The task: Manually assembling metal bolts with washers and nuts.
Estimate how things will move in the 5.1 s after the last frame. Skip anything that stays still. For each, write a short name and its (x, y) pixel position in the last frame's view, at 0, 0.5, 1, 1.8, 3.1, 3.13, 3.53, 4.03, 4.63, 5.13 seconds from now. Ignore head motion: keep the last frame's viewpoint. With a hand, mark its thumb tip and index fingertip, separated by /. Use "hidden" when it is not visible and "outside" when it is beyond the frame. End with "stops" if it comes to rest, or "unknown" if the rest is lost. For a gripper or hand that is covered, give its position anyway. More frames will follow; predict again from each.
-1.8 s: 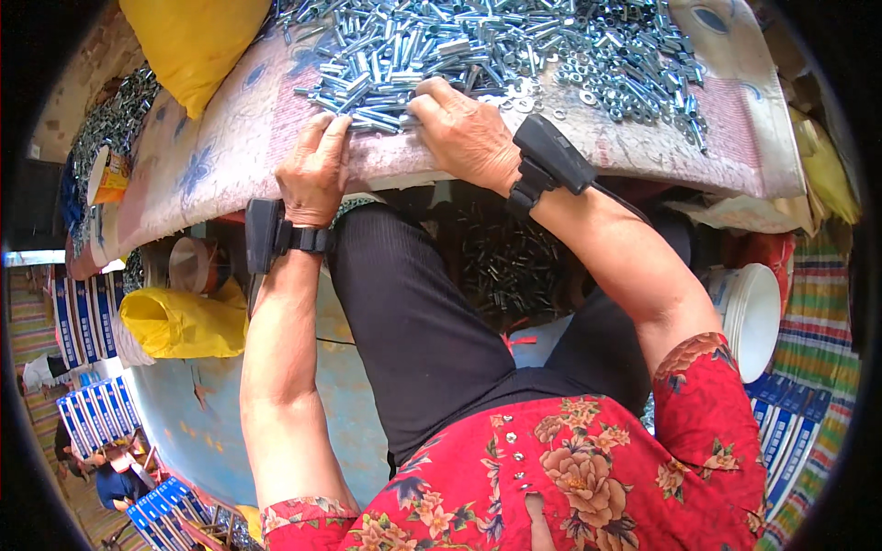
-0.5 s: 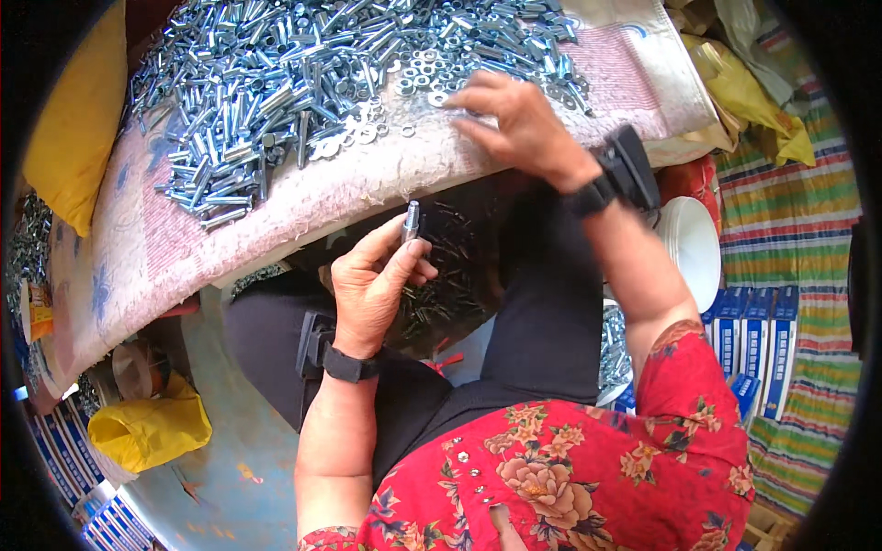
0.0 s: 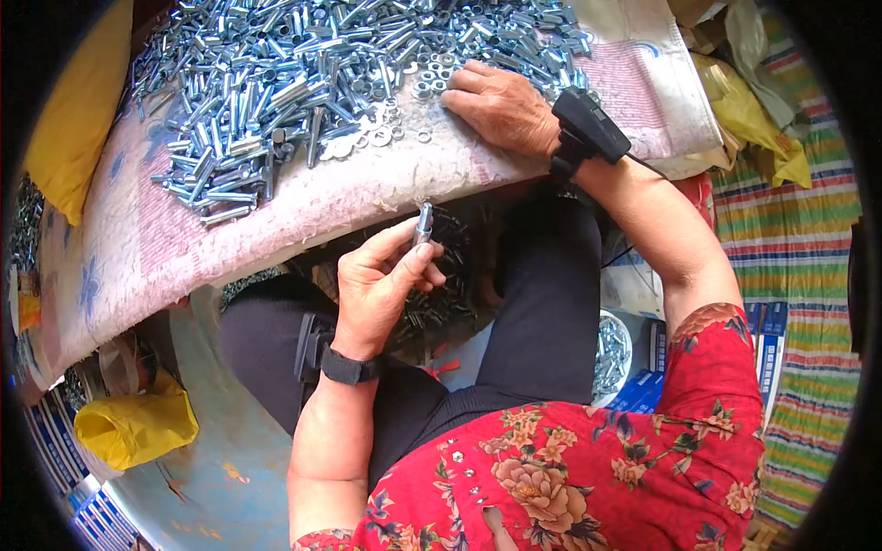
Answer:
steel bolt with sleeve: (423, 227) (425, 216) (421, 221) (402, 207) (440, 249) (442, 252) (461, 272) (421, 263) hidden hidden
steel washer: hidden (440, 201) (425, 219) (401, 210) (439, 250) (441, 254) (461, 272) (417, 259) hidden hidden
steel hex nut: hidden hidden hidden hidden (448, 236) (450, 238) (472, 262) (426, 260) hidden hidden
left hand: (425, 248)/(429, 220) (420, 237)/(425, 212) (424, 240)/(421, 212) (398, 230)/(404, 210) (444, 269)/(445, 254) (442, 270)/(444, 254) (458, 287)/(459, 268) (419, 278)/(424, 264) (222, 228)/(218, 204) (228, 243)/(225, 226)
right hand: (460, 109)/(447, 99) (451, 196)/(439, 206) (439, 210)/(429, 212) (429, 82)/(430, 73) (463, 255)/(468, 245) (468, 262)/(460, 245) (513, 157)/(488, 199) (438, 268)/(421, 239) (475, 257)/(486, 252) (548, 99)/(552, 90)

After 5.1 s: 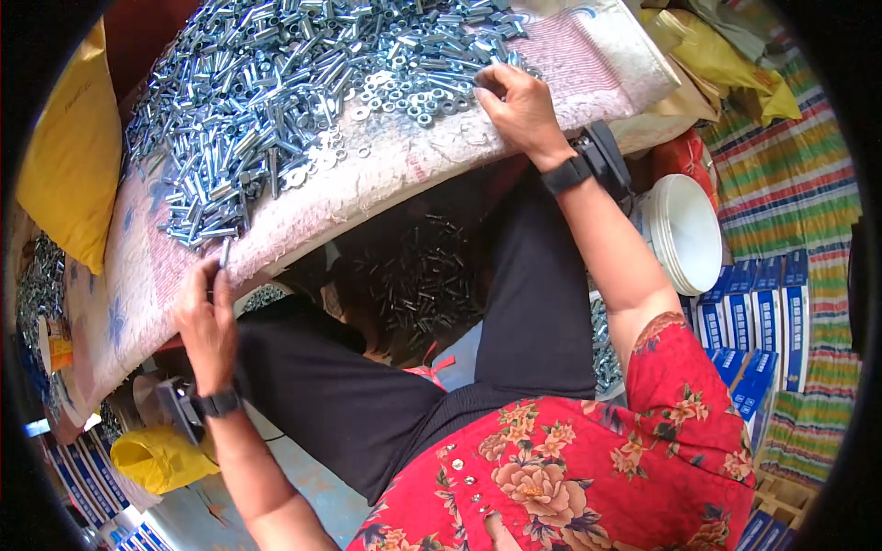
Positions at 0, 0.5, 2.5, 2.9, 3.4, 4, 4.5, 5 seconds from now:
steel bolt with sleeve: (225, 255) (365, 233) (334, 228) (344, 219) (369, 208) (370, 205) (355, 213) (369, 214)
steel washer: hidden hidden hidden hidden (356, 183) (369, 208) (355, 218) (368, 220)
left hand: (219, 275)/(215, 262) (363, 242)/(371, 234) (334, 248)/(338, 226) (342, 240)/(348, 220) (360, 227)/(373, 207) (375, 226)/(377, 204) (354, 231)/(363, 214) (366, 235)/(373, 215)
right hand: (480, 88)/(482, 78) (457, 71)/(454, 63) (339, 155)/(343, 142) (341, 151)/(335, 143) (377, 183)/(351, 166) (370, 206)/(374, 157) (382, 110)/(381, 103) (380, 204)/(365, 188)

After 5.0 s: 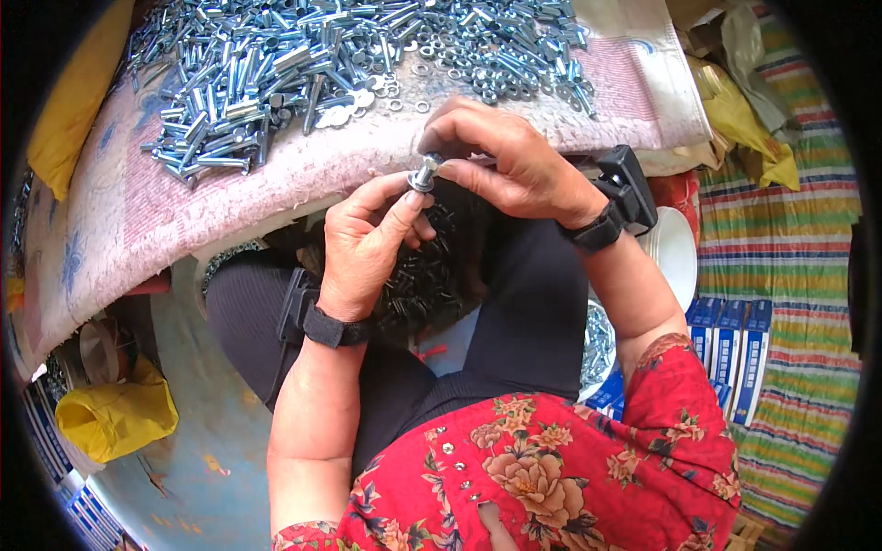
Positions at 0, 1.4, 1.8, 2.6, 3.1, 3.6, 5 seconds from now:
steel bolt with sleeve: (423, 176) (429, 213) (436, 217) (439, 224) (444, 230) (443, 233) hidden
steel washer: (420, 182) (427, 215) (432, 219) (437, 226) (440, 233) (439, 235) hidden
steel hex nut: (431, 161) (438, 201) (444, 212) (447, 216) (450, 226) (451, 228) hidden
left hand: (417, 197)/(424, 178) (421, 228)/(428, 214) (429, 234)/(433, 219) (431, 243)/(434, 227) (434, 247)/(436, 230) (433, 249)/(434, 236) (226, 164)/(206, 174)
right hand: (446, 168)/(435, 147) (434, 215)/(441, 196) (450, 219)/(438, 159) (477, 203)/(492, 116) (476, 214)/(486, 135) (444, 241)/(453, 228) (513, 56)/(514, 51)

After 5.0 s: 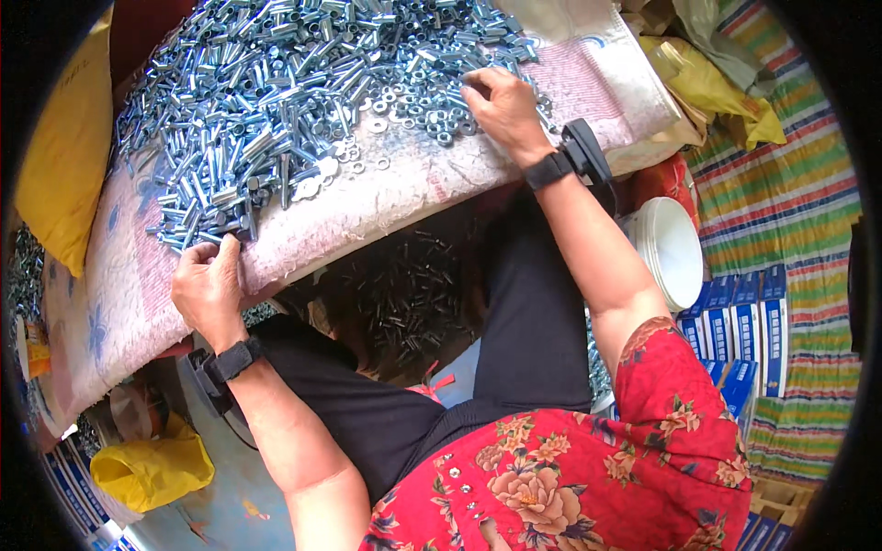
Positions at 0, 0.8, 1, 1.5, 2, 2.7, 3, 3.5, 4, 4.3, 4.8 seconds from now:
steel bolt: hidden (334, 234) (371, 232) (408, 228) (395, 231) (379, 228) (382, 235) (345, 230) (351, 228) (354, 228) (367, 227)
steel sleeve tube: hidden hidden (431, 49) (428, 200) (393, 234) (375, 234) (378, 241) (347, 239) (352, 236) (356, 237) (367, 234)
left hand: (226, 238)/(210, 248) (339, 257)/(347, 235) (372, 254)/(380, 233) (398, 250)/(403, 230) (391, 260)/(383, 221) (374, 255)/(355, 226) (371, 257)/(375, 237) (337, 244)/(352, 227) (342, 243)/(356, 228) (346, 242)/(359, 227) (362, 242)/(372, 227)
right hand: (463, 89)/(465, 83) (434, 57)/(434, 49) (436, 53)/(444, 45) (442, 196)/(427, 186) (393, 250)/(390, 236) (383, 233)/(377, 228) (394, 167)/(398, 161) (392, 126)/(396, 122) (389, 100)/(408, 100) (388, 162)/(401, 151) (390, 166)/(391, 170)

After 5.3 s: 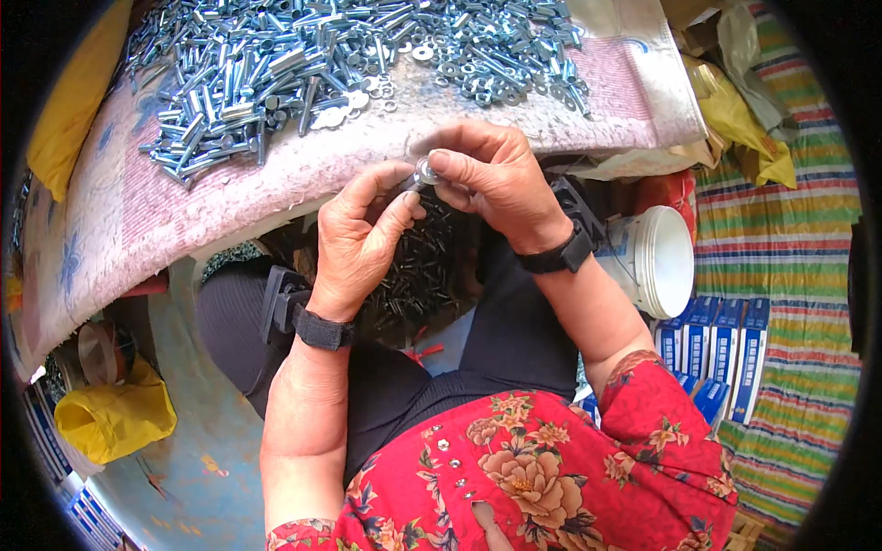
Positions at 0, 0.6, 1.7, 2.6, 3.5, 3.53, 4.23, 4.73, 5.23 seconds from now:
steel bolt: (419, 179) (418, 183) (423, 175) (440, 208) (436, 211) (439, 207) (422, 208) hidden hidden
steel washer: (429, 169) (416, 187) (422, 178) (440, 208) (436, 213) (439, 209) (419, 211) hidden hidden
steel hex nut: hidden hidden hidden (453, 191) (442, 204) (441, 204) (427, 202) hidden hidden
left hand: (414, 201)/(412, 171) (417, 203)/(423, 180) (417, 197)/(419, 179) (426, 215)/(444, 213) (431, 225)/(440, 204) (433, 226)/(440, 203) (414, 226)/(425, 216) (329, 110)/(338, 85) (285, 50)/(283, 38)
right hand: (436, 154)/(422, 156) (433, 187)/(433, 181) (476, 108)/(480, 91) (463, 202)/(447, 182) (445, 189)/(463, 186) (441, 183)/(465, 185) (437, 219)/(429, 193) (465, 218)/(484, 220) (511, 79)/(513, 75)

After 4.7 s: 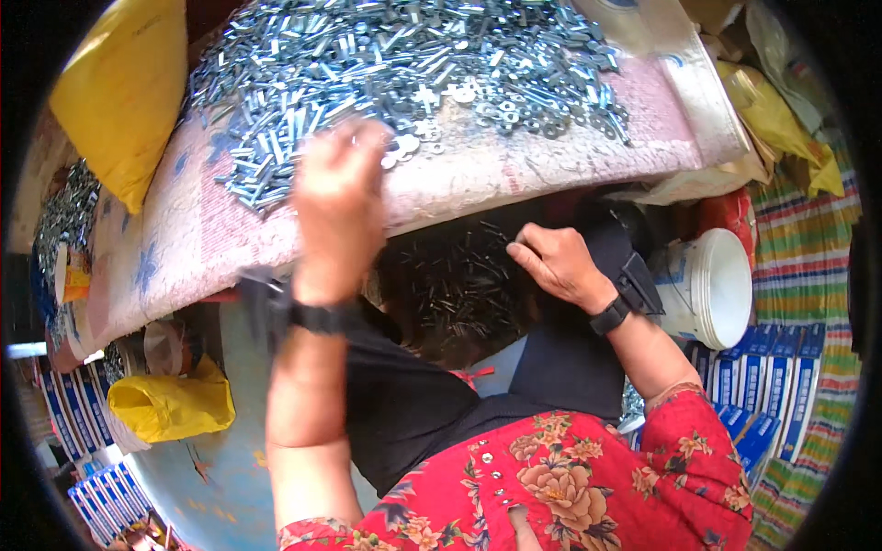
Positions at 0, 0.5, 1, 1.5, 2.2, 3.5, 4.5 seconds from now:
steel sleeve tube: hidden hidden (425, 203) (430, 215) (455, 301) (438, 253) (467, 250)
steel bolt: hidden hidden (502, 223) (487, 239) (462, 303) (435, 245) (474, 244)
left hand: (378, 157)/(382, 136) (334, 105)/(331, 92) (408, 210)/(424, 182) (434, 231)/(429, 201) (452, 312)/(454, 291) (422, 234)/(451, 227) (476, 257)/(476, 238)
right hand: (511, 249)/(530, 251) (550, 110)/(552, 105) (517, 244)/(517, 232) (504, 258)/(503, 247) (473, 357)/(476, 289) (439, 148)/(454, 144) (488, 228)/(472, 219)

